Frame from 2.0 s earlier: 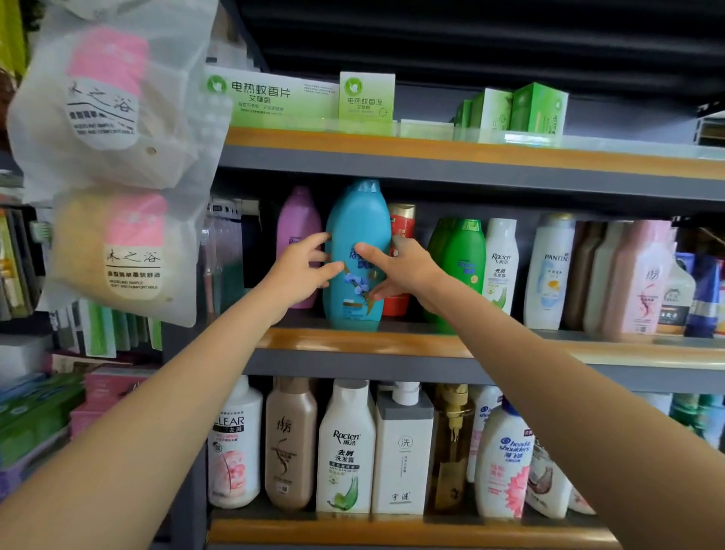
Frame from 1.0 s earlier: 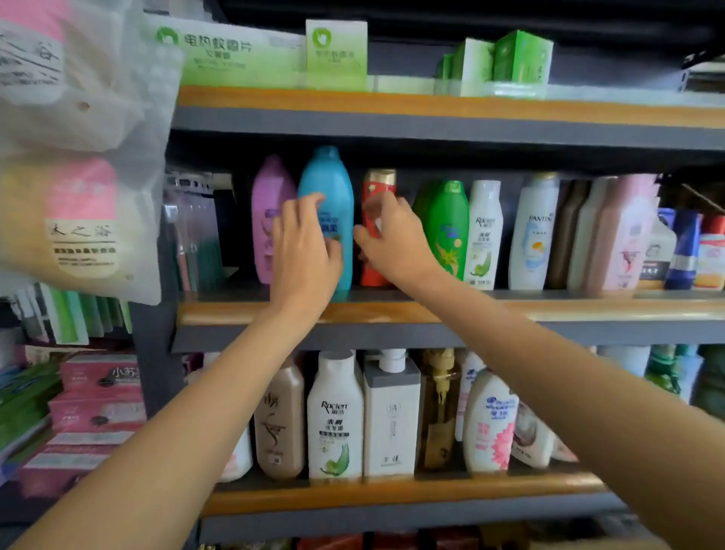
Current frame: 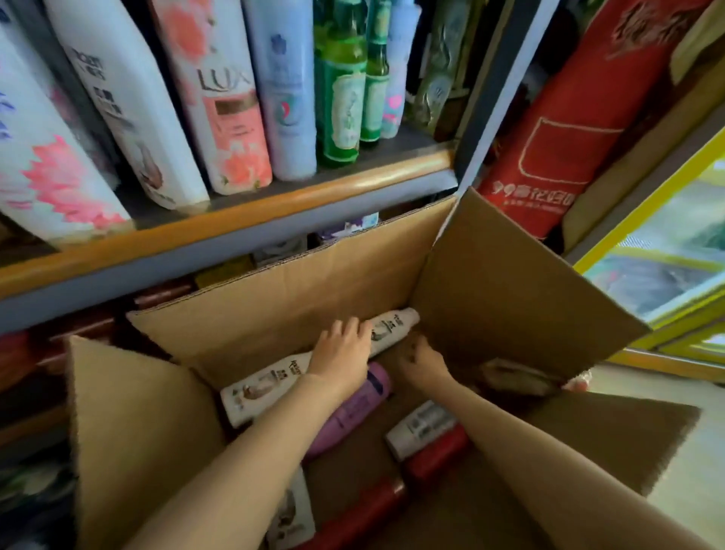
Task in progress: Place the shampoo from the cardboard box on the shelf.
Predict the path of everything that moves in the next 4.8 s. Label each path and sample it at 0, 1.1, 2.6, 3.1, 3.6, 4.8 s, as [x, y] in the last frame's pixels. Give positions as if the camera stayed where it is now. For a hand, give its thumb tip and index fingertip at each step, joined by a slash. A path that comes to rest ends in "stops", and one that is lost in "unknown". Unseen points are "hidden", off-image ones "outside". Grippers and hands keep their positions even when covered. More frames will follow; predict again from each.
white Rocien bottle with green motif: [389, 329] [375, 113] hidden hidden hidden hidden
white and yellow Pantene bottle: [420, 429] [420, 429] [420, 429] [420, 429] [420, 429] [305, 238]
left hand: [358, 344]/[366, 317] [266, 161]/[272, 147] unknown
right hand: [395, 353]/[413, 340] [284, 153]/[321, 136] unknown

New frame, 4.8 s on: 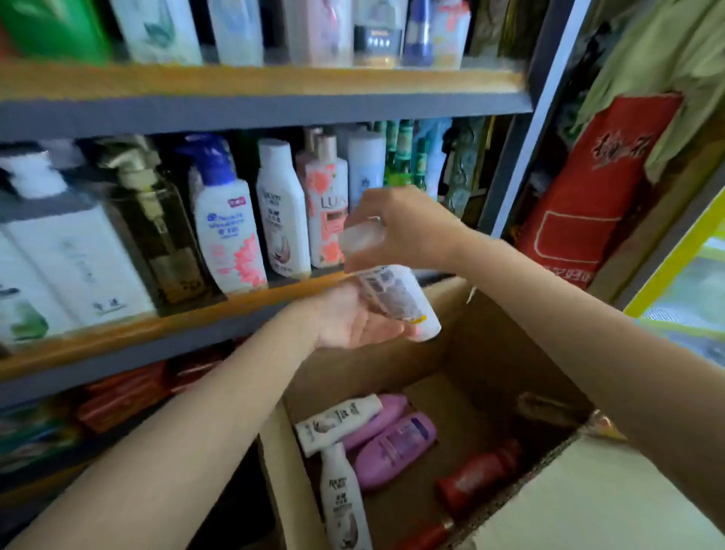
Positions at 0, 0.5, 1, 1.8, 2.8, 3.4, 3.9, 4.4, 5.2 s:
white and yellow Pantene bottle: [391, 284] outside outside outside hidden hidden outside stops
white Rocien bottle with brown motif: [343, 501] [343, 501] [343, 501] [343, 501] [343, 501] [338, 503] [289, 162] outside outside
right hand: [343, 261]/[340, 227] [130, 22]/outside outside [218, 12]/outside [383, 392]/[386, 383] [324, 469]/[330, 445] [287, 101]/[302, 78] outside [179, 4]/outside

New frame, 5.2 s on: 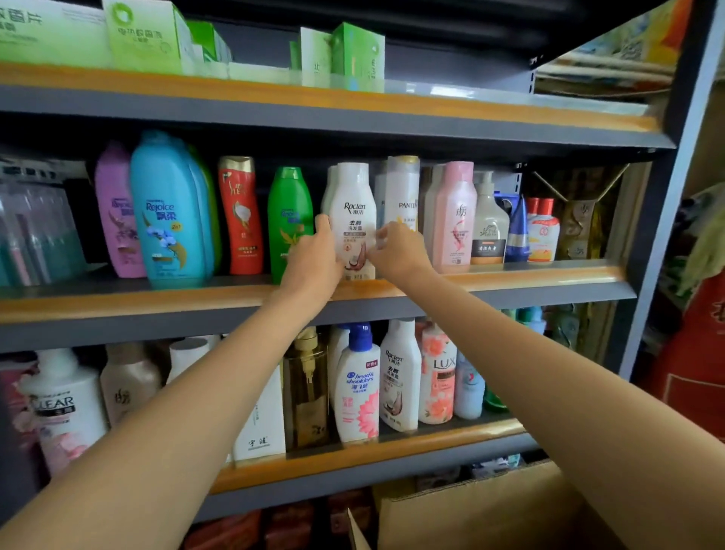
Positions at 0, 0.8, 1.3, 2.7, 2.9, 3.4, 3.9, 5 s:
white Rocien bottle with brown motif: [353, 222] hidden hidden [339, 202] [339, 202] [348, 218] [345, 216] hidden
white Rocien bottle with brown motif: outside outside outside [366, 212] [376, 203] [391, 205] [380, 202] [359, 236]
left hand: [336, 255]/[326, 225] [474, 535]/[484, 527] outside [375, 236]/[356, 209] [361, 239]/[352, 221] [356, 248]/[325, 244] [340, 255]/[325, 251] [506, 492]/[509, 469]
right hand: [369, 249]/[375, 240] outside outside [370, 227]/[367, 216] [380, 218]/[376, 206] [395, 214]/[392, 206] [385, 217]/[384, 206] [554, 464]/[556, 477]

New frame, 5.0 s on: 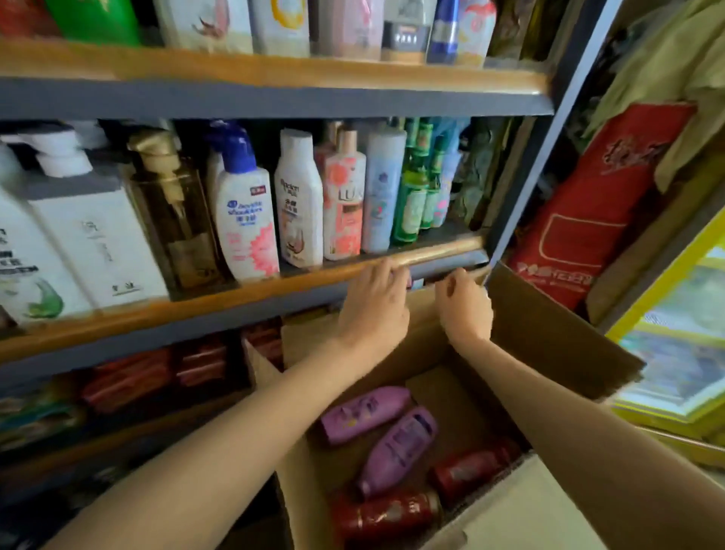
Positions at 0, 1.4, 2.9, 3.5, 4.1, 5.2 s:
red shampoo bottle with gold cap: [385, 514] [386, 312] outside outside stops
red shampoo bottle with gold cap: [473, 468] [473, 468] [473, 468] [473, 468] [473, 468] [370, 245]
left hand: [398, 304]/[404, 286] [375, 341]/[383, 310] outside outside [417, 385]/[420, 382] [384, 301]/[367, 327]
right hand: [446, 279]/[446, 290] [400, 313]/[388, 283] outside outside [457, 439]/[448, 418] [337, 191]/[360, 179]

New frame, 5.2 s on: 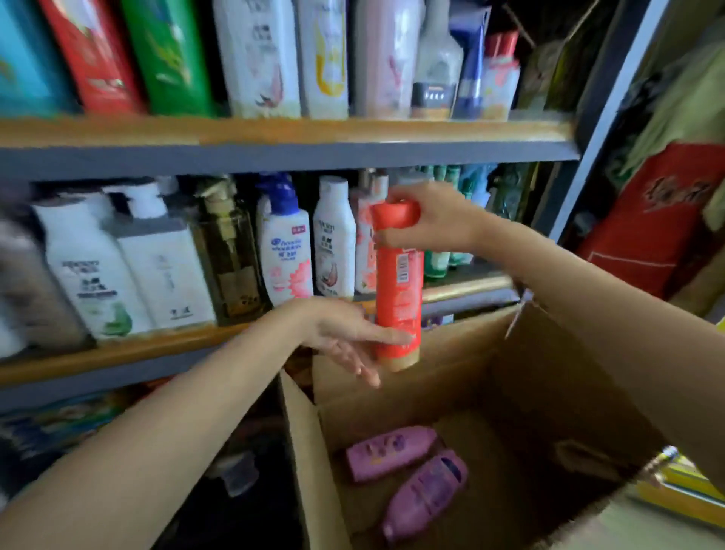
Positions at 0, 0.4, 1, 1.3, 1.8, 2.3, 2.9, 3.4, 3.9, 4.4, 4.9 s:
red shampoo bottle with gold cap: [398, 286] [175, 42] outside outside [73, 10] outside stops
pink Rejoice shampoo bottle: [425, 494] [425, 494] [425, 494] [425, 494] [425, 494] [425, 494] [425, 494] [417, 466] [116, 216] outside outside
left hand: [410, 336]/[394, 361] [174, 27]/[239, 88] [62, 26]/outside outside [86, 51]/[70, 11] [194, 99]/[203, 70] [402, 427]/[398, 421] [379, 458]/[385, 444] [189, 293]/[232, 267] outside outside
right hand: [370, 237]/[391, 227] [237, 77]/[272, 15] [42, 44]/outside [53, 30]/outside [87, 62]/[112, 20] [288, 82]/[287, 76] [414, 427]/[404, 417] [423, 496]/[394, 446] [197, 203]/[187, 200] outside outside

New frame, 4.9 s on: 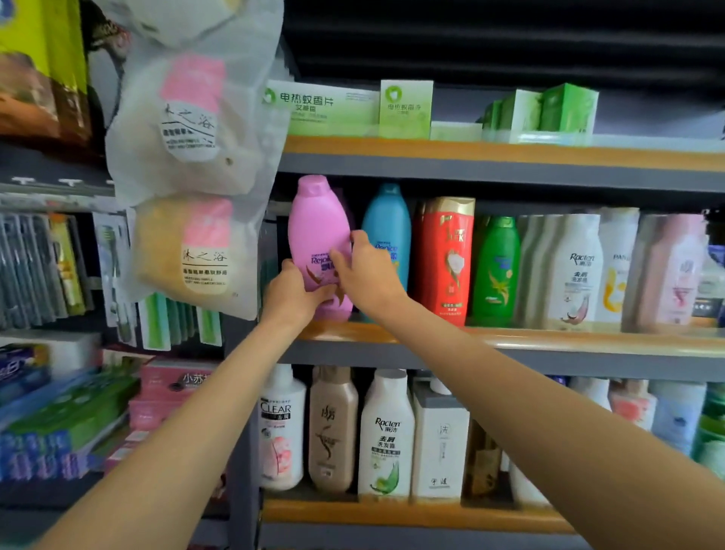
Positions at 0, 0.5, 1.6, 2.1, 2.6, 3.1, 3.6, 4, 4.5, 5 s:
pink Rejoice shampoo bottle: outside outside outside outside outside outside [652, 520] [444, 272] [330, 233] [329, 245]
left hand: [338, 288]/[305, 273] [323, 262]/[300, 251] [324, 274]/[306, 230] [537, 413]/[557, 372] outside outside outside/[645, 534] [432, 344]/[423, 294] [341, 276]/[304, 225] [326, 280]/[286, 232]
right hand: [333, 249]/[348, 246] [330, 268]/[352, 252] [326, 283]/[323, 274] [590, 414]/[562, 394] outside outside outside/[607, 484] [423, 314]/[452, 292] [326, 267]/[347, 244] [318, 267]/[345, 259]

